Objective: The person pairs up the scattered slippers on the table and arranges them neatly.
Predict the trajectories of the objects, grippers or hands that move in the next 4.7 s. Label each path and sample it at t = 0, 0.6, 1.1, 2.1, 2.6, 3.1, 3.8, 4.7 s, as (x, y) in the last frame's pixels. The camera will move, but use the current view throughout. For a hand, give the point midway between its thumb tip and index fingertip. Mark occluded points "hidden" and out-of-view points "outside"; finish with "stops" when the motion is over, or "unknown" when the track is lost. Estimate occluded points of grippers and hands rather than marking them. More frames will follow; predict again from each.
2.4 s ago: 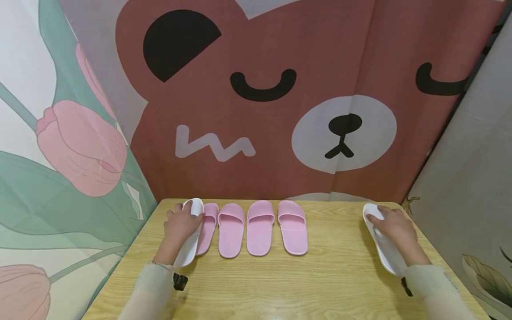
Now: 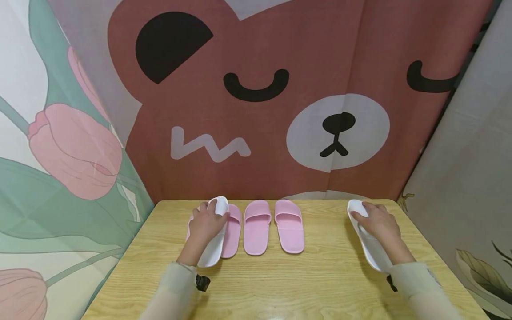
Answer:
white slipper: (212, 232) (223, 232) (230, 231) (244, 232) (250, 232) (256, 232) (265, 232) (274, 231)
white slipper: (369, 235) (366, 234) (362, 234) (358, 233) (355, 232) stops
left hand: (224, 207) (234, 207) (241, 207) (253, 207) (261, 207) (267, 207) (276, 208) (285, 207)
right hand: (361, 208) (358, 206) (355, 208) (350, 208) (348, 207) stops

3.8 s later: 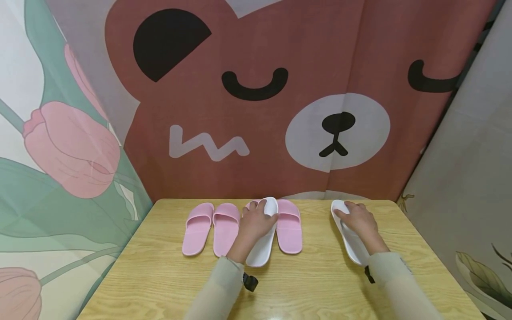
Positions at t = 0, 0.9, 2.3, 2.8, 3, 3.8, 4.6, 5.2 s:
white slipper: (262, 232) (272, 231) (295, 225) (302, 225) (307, 224) (316, 224) (321, 228) (320, 231)
left hand: (274, 208) (284, 207) (306, 201) (313, 200) (317, 198) (324, 200) (327, 204) (326, 208)

